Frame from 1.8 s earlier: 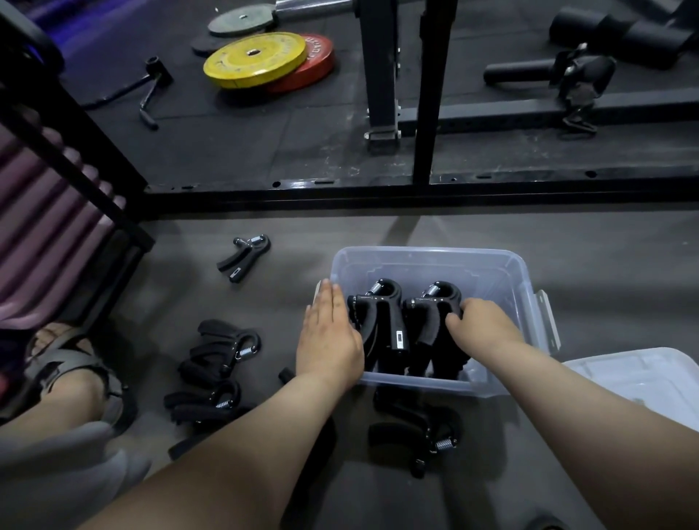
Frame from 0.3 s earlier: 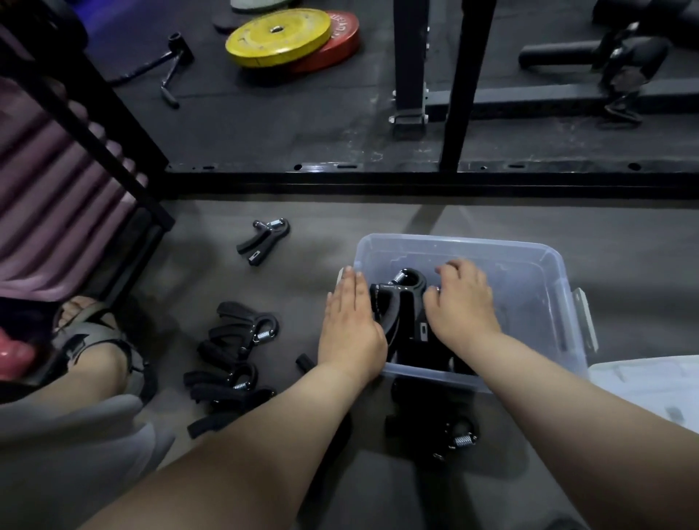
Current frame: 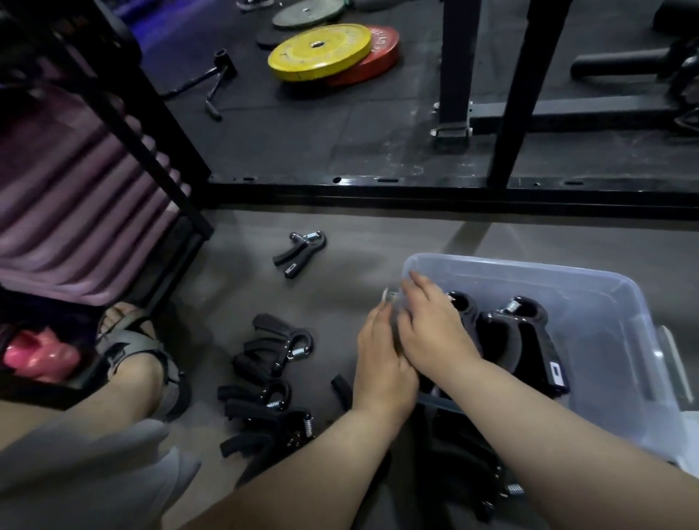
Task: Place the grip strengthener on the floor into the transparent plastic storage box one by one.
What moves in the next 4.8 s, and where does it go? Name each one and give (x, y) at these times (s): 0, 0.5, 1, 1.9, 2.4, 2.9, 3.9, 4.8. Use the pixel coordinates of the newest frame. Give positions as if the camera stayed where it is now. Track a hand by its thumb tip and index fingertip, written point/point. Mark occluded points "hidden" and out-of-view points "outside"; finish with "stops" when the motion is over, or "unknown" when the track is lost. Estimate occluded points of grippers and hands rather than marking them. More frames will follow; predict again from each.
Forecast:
black grip strengthener: (300, 251) (300, 251) (301, 246) (322, 267) (437, 268) (478, 316) (447, 325) (444, 325)
left hand: (407, 332)/(393, 299) (320, 299)/(316, 279) (299, 276)/(296, 263) (291, 246)/(302, 275) (440, 324)/(438, 294) (397, 338)/(397, 289) (394, 343)/(394, 292) (397, 345)/(393, 293)
right hand: (402, 305)/(404, 276) (377, 287)/(386, 249) (381, 295)/(389, 266) (381, 305)/(378, 274) (426, 270)/(424, 271) (491, 325)/(488, 321) (456, 335)/(478, 319) (438, 364)/(479, 301)

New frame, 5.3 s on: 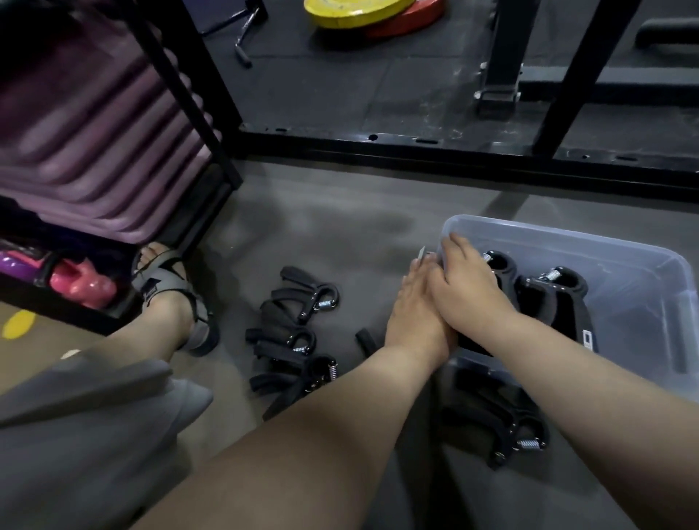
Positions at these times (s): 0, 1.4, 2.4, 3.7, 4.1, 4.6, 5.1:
black grip strengthener: (306, 293) (349, 299) (365, 272) (591, 266) (560, 301) (560, 300) (552, 301)
left hand: (460, 299)/(432, 251) (337, 312)/(328, 292) (365, 272)/(379, 292) (447, 295)/(455, 264) stops
right hand: (433, 260)/(445, 237) (411, 288)/(425, 251) (409, 291)/(413, 261) (607, 270)/(600, 262) (575, 300)/(578, 296) (591, 306)/(584, 315) (580, 332)/(582, 311)

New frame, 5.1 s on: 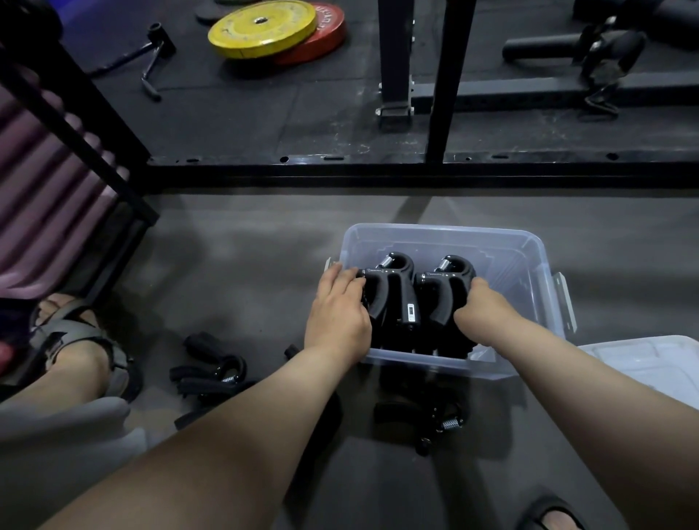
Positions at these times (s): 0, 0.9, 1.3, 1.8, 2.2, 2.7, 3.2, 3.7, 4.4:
black grip strengthener: (282, 454) (282, 454) (282, 454) (282, 454) (282, 454) (284, 453) (283, 421) (263, 307) (383, 243)
left hand: (353, 299)/(360, 274) (351, 300)/(360, 274) (352, 300)/(352, 264) (303, 356)/(302, 343) (303, 399)/(291, 372) (300, 385)/(293, 373) (293, 382)/(275, 367) (236, 296)/(230, 307) (357, 277)/(360, 242)
right hand: (470, 313)/(472, 295) (456, 280)/(474, 261) (380, 288)/(388, 254) (337, 286)/(346, 252) (325, 292)/(331, 257) (323, 294)/(331, 260) (325, 293)/(332, 259) (325, 301)/(329, 268) (392, 251)/(384, 245)

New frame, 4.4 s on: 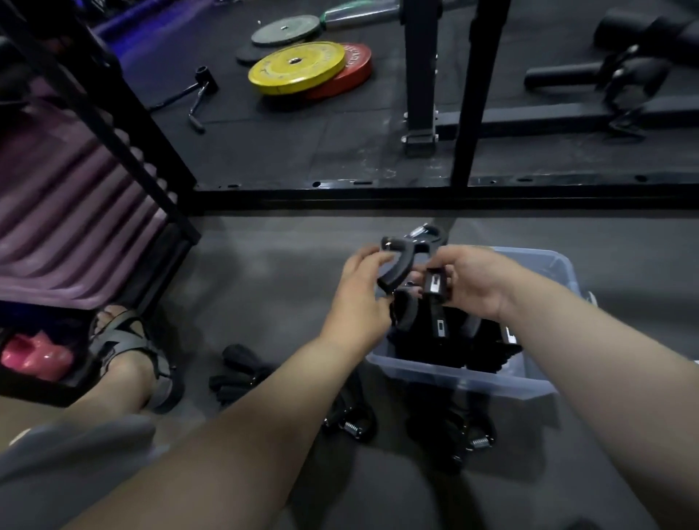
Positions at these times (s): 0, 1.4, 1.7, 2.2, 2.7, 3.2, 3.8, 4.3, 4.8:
black grip strengthener: (415, 260) (419, 299) (416, 298) (422, 295) stops
black grip strengthener: (352, 413) (352, 413) (352, 413) (352, 413) (352, 413) (352, 413) (309, 342) (322, 298) (465, 268)
left hand: (390, 292)/(393, 260) (368, 326)/(367, 280) (369, 327)/(366, 279) (375, 315)/(364, 285) (334, 406)/(327, 396) (341, 411)/(330, 402) (267, 319)/(290, 350) (288, 304)/(309, 311) (396, 285)/(400, 272)
right hand: (424, 268)/(416, 262) (444, 286)/(447, 300) (433, 303)/(445, 306) (372, 286)/(374, 264) (362, 313)/(361, 281) (363, 314)/(361, 282) (355, 328)/(353, 308) (323, 353)/(349, 265) (446, 276)/(457, 274)

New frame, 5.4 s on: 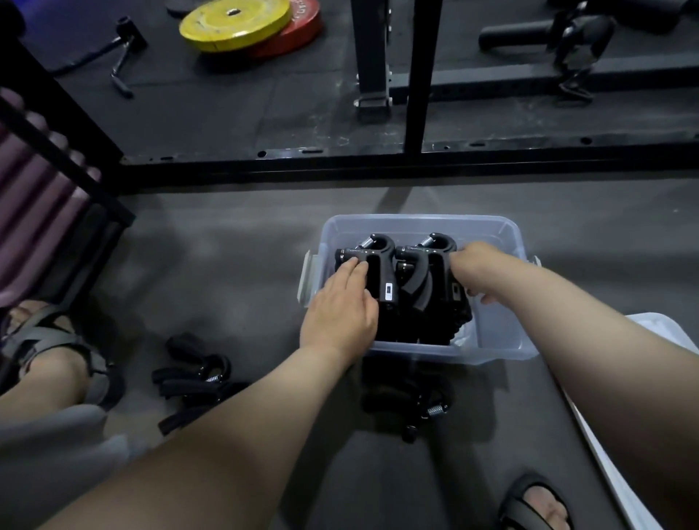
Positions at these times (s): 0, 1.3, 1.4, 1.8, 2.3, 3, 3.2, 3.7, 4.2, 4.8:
black grip strengthener: (201, 436) (201, 436) (201, 436) (201, 436) (201, 436) (201, 436) (201, 436) (227, 424) (235, 423) (260, 324)
left hand: (365, 291)/(362, 262) (359, 293)/(358, 261) (358, 292)/(357, 261) (345, 312)/(338, 276) (317, 378)/(312, 322) (239, 417)/(244, 406) (243, 425)/(229, 406) (250, 414)/(241, 387) (263, 430)/(245, 380) (307, 286)/(309, 290)
right hand: (457, 263)/(455, 277) (449, 254)/(458, 264) (442, 253)/(461, 248) (354, 290)/(354, 251) (313, 342)/(315, 296) (304, 346)/(304, 307) (290, 324)/(291, 289) (292, 328)/(298, 297) (301, 348)/(293, 310) (296, 283)/(296, 320)

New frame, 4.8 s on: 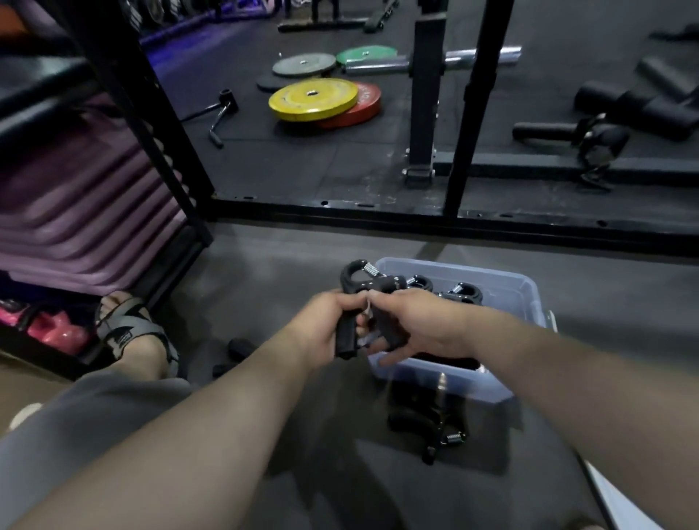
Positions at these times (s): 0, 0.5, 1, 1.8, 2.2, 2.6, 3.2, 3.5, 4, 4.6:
black grip strengthener: (366, 304) (522, 279) (505, 319) hidden hidden hidden hidden hidden hidden hidden
left hand: (371, 300)/(373, 302) (399, 314)/(393, 309) (399, 315)/(388, 313) (397, 311)/(389, 300) (397, 312)/(387, 300) (397, 312)/(388, 297) (398, 312)/(388, 298) (393, 314)/(385, 295) (321, 364)/(314, 350) (282, 415)/(261, 385)
right hand: (366, 296)/(361, 323) (523, 290)/(517, 292) (506, 329)/(506, 333) (477, 317)/(469, 327) (482, 307)/(477, 316) (470, 330)/(471, 323) (496, 305)/(466, 326) (479, 290)/(468, 305) (371, 318)/(374, 288) (357, 333)/(358, 305)

